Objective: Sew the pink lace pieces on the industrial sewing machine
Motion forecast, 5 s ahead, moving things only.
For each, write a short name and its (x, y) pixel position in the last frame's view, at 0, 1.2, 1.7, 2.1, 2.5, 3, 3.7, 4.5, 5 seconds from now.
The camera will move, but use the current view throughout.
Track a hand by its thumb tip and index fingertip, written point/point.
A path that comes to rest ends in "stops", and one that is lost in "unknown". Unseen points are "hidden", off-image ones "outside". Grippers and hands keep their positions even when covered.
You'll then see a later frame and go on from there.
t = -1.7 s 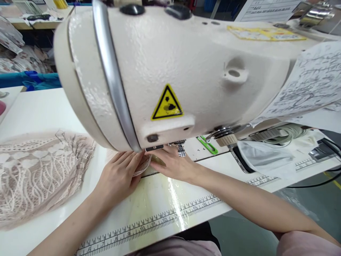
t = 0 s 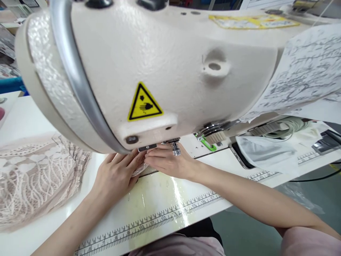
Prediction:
pink lace piece: (140, 169) (142, 161) (143, 161) (139, 162) (139, 164) (139, 164) (143, 161) (145, 160) (146, 158)
left hand: (138, 166)/(146, 150) (141, 165)/(147, 149) (137, 165)/(150, 152) (135, 166)/(145, 154) (135, 165)/(144, 152) (139, 164)/(143, 151) (140, 162)/(143, 149) (142, 163)/(144, 150) (144, 162)/(146, 148)
right hand: (151, 157)/(148, 161) (158, 149)/(151, 152) (161, 147)/(149, 148) (157, 150)/(148, 151) (149, 157)/(146, 158) (150, 157)/(146, 161) (155, 153)/(151, 158) (159, 149)/(151, 152) (159, 147)/(149, 148)

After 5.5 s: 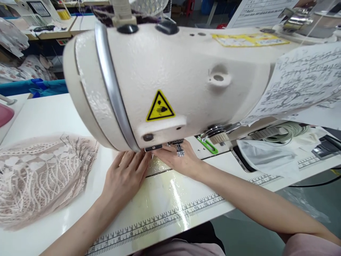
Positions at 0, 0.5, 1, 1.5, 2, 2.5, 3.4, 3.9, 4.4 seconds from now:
pink lace piece: (149, 159) (149, 164) (149, 163) (148, 163) (148, 163) (148, 162) (130, 153) (117, 146) (117, 146)
pink lace piece: (46, 178) (46, 178) (46, 178) (46, 178) (46, 178) (46, 178) (46, 178) (41, 177) (147, 192)
right hand: (162, 151)/(151, 149) (154, 162)/(148, 153) (152, 160)/(148, 151) (152, 161)/(148, 148) (151, 160)/(148, 149) (151, 159)/(147, 146) (159, 155)/(153, 149) (158, 159)/(152, 156) (160, 154)/(156, 150)

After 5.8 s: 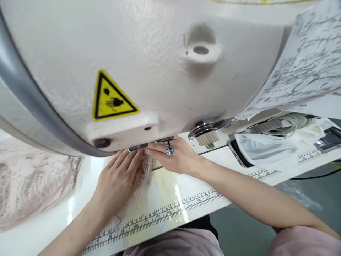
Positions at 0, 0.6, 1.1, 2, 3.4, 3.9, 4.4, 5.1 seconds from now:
pink lace piece: (137, 179) (137, 180) (137, 179) (136, 177) (140, 169) (134, 169) (133, 166) (136, 164)
left hand: (139, 167)/(142, 150) (138, 163)/(141, 149) (138, 164)/(142, 148) (134, 175)/(142, 158) (130, 164)/(138, 155) (120, 166)/(137, 148) (118, 166)/(136, 148) (127, 163)/(137, 145)
right hand: (157, 148)/(149, 151) (155, 147)/(148, 150) (156, 148)/(147, 149) (156, 148)/(147, 150) (153, 155)/(145, 161) (142, 163)/(139, 165) (143, 160)/(139, 163) (147, 155)/(141, 159)

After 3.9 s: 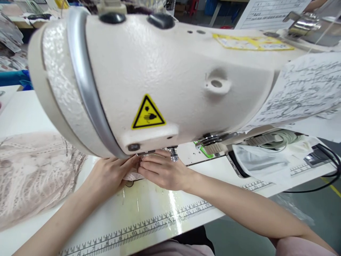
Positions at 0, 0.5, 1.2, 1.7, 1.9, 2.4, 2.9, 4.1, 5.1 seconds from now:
pink lace piece: (134, 173) (134, 171) (137, 169) (139, 167) (141, 165) (140, 165) (136, 166) (137, 166) (142, 163)
left hand: (122, 169)/(141, 152) (120, 169)/(139, 152) (130, 166)/(140, 149) (134, 167)/(141, 152) (135, 167)/(142, 152) (133, 167)/(144, 157) (130, 167)/(141, 157) (135, 168)/(139, 154) (139, 167)/(139, 153)
right hand: (145, 168)/(142, 169) (146, 164)/(142, 168) (151, 160)/(144, 163) (156, 156)/(148, 158) (157, 154)/(149, 157) (158, 154)/(149, 154) (149, 159)/(143, 161) (149, 161)/(145, 165) (156, 156)/(147, 156)

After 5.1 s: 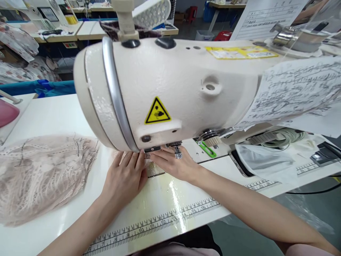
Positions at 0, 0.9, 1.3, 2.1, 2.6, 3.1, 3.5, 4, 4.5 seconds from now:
pink lace piece: (148, 162) (139, 160) (140, 159) (133, 158) (132, 158) (133, 160) (132, 160) (134, 158) (143, 169)
left hand: (145, 166)/(145, 152) (141, 166)/(146, 162) (138, 164)/(143, 161) (138, 171)/(138, 176) (139, 172)/(135, 183) (140, 176)/(140, 180) (141, 178)/(138, 186) (143, 179)/(147, 169) (144, 178)/(150, 156)
right hand: (161, 155)/(152, 155) (160, 155)/(153, 155) (157, 155)/(153, 157) (150, 171)/(150, 178) (151, 175)/(152, 180) (156, 172)/(162, 177) (147, 179)/(149, 180) stops

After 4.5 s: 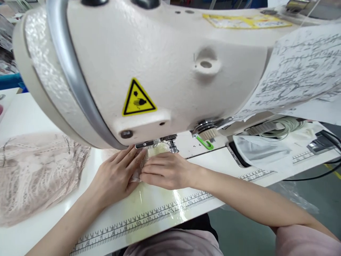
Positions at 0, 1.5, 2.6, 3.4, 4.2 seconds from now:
pink lace piece: (137, 165) (137, 164) (136, 162) (135, 159) (133, 156)
left hand: (140, 173)/(145, 151) (139, 171)/(143, 149) (140, 165)/(146, 147) (135, 160)/(136, 156) (132, 157)/(136, 150)
right hand: (144, 175)/(144, 176) (147, 168)/(147, 171) (154, 150)/(151, 155) (148, 156)/(144, 161) (153, 149)/(146, 153)

